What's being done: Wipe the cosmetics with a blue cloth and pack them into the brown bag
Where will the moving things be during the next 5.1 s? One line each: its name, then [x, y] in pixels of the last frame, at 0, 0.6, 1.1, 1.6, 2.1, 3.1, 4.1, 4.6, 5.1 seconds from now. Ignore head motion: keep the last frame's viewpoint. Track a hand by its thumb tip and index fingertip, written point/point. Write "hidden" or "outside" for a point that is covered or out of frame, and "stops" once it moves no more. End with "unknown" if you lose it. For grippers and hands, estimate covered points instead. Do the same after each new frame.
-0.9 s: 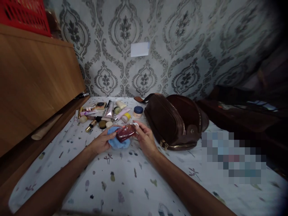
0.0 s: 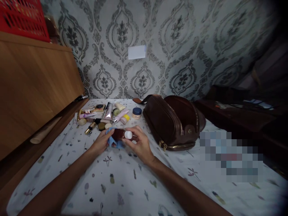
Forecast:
dark red bottle with white cap: [122, 135] [124, 135] [128, 138] [127, 136] [135, 127] [180, 94] [165, 103] stops
blue cloth: [113, 139] [113, 138] [119, 134] [117, 136] [123, 129] [120, 133] stops
left hand: [116, 128]/[116, 132] [118, 132]/[117, 133] [122, 140]/[125, 131] [121, 141]/[121, 130] [128, 134]/[127, 125] [174, 126]/[183, 116] [172, 127]/[182, 116] stops
right hand: [123, 139]/[124, 130] [126, 132]/[132, 133] [129, 129]/[131, 136] [131, 128]/[130, 133] [139, 124]/[141, 122] [183, 90]/[178, 86] [167, 103]/[165, 101] stops

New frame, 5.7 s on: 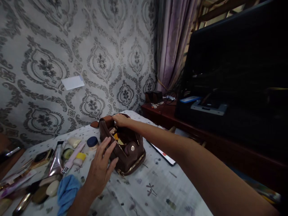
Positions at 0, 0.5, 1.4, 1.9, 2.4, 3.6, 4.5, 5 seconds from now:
blue cloth: [68, 192] [68, 192] [68, 192] [68, 192] hidden outside [74, 201] [66, 205]
right hand: [115, 124]/[114, 121] [114, 120]/[113, 120] [111, 124]/[110, 124] [94, 197]/[85, 198] [73, 197]/[69, 190] [60, 209]/[67, 207] [76, 192]/[74, 188] [72, 205]/[69, 191]

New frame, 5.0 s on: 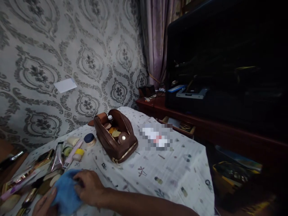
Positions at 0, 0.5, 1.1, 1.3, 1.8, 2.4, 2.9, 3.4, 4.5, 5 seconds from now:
blue cloth: [68, 191] [64, 189] [68, 196] [68, 194] [67, 187] [59, 189] [57, 193] [60, 191] [70, 184] [71, 182]
right hand: [73, 190]/[70, 180] [70, 198]/[61, 196] [77, 184]/[72, 186] [75, 183]/[74, 184] [71, 186]/[75, 185] [70, 189]/[74, 188] [70, 189]/[73, 189] [73, 189]/[73, 189] [77, 184]/[74, 183] [69, 143]/[66, 143]

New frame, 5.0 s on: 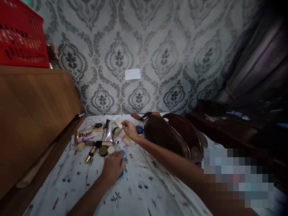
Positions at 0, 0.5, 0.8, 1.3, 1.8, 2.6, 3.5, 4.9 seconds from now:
blue cloth: [123, 162] [124, 157] [123, 159] [118, 161] [119, 155] [121, 172] [121, 170] [120, 167]
cream tube with white cap: [118, 124] [117, 123] [117, 120] [118, 128] [134, 173] [130, 172] [129, 170] [133, 177]
left hand: [122, 159]/[123, 157] [122, 160]/[125, 156] [122, 160]/[124, 157] [117, 152]/[120, 154] [121, 157]/[123, 151] [124, 157]/[121, 167] [125, 156]/[121, 165] [122, 155]/[121, 162]
right hand: [123, 127]/[120, 125] [115, 123]/[117, 121] [114, 121]/[116, 119] [116, 132]/[116, 126] [130, 163]/[126, 162] [128, 181]/[126, 168] [128, 183]/[128, 161] [131, 169]/[135, 178]

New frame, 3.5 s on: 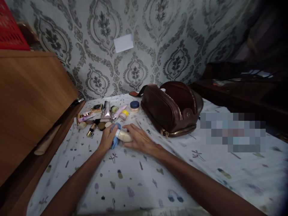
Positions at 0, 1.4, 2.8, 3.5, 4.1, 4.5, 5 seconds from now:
blue cloth: [116, 136] [114, 134] [114, 129] [117, 134] [116, 134] [117, 133] [115, 127]
cream tube with white cap: [125, 136] [127, 140] [126, 135] [124, 138] [127, 143] [128, 147] [122, 144]
left hand: [117, 125]/[116, 132] [114, 124]/[115, 130] [116, 125]/[117, 125] [117, 126]/[118, 135] [114, 125]/[115, 134] [114, 125]/[115, 136] [113, 123]/[118, 130]
right hand: [123, 145]/[122, 130] [122, 132]/[128, 140] [122, 134]/[123, 135] [122, 144]/[123, 137] [121, 134]/[120, 139] [120, 132]/[119, 139] [120, 137]/[120, 133]

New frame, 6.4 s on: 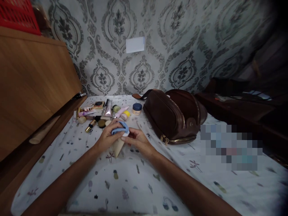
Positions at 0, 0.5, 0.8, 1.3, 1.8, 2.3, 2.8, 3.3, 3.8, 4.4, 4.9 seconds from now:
blue cloth: [121, 128] [122, 124] [120, 127] [119, 129] [122, 131] [123, 130] [122, 132] [122, 131] [125, 131] [127, 134] [124, 134]
cream tube with white cap: [120, 145] [122, 139] [123, 137] [126, 136] [126, 137] [125, 136] [126, 133] [127, 131] [126, 142] [127, 143] [128, 133]
left hand: [126, 131]/[125, 133] [123, 127]/[124, 133] [124, 129]/[125, 131] [123, 131]/[118, 134] [124, 132]/[125, 135] [122, 133]/[126, 133] [119, 135]/[122, 141] [121, 134]/[127, 138] [124, 137]/[131, 134] [124, 139]/[132, 140] [123, 138]/[127, 143]
right hand: [120, 139]/[121, 136] [126, 130]/[127, 131] [128, 127]/[128, 129] [130, 126]/[131, 127] [130, 125]/[129, 126] [132, 124]/[131, 126] [132, 124]/[132, 124] [132, 125]/[129, 123] [132, 123]/[131, 126] [132, 122]/[133, 127] [133, 124]/[129, 123]

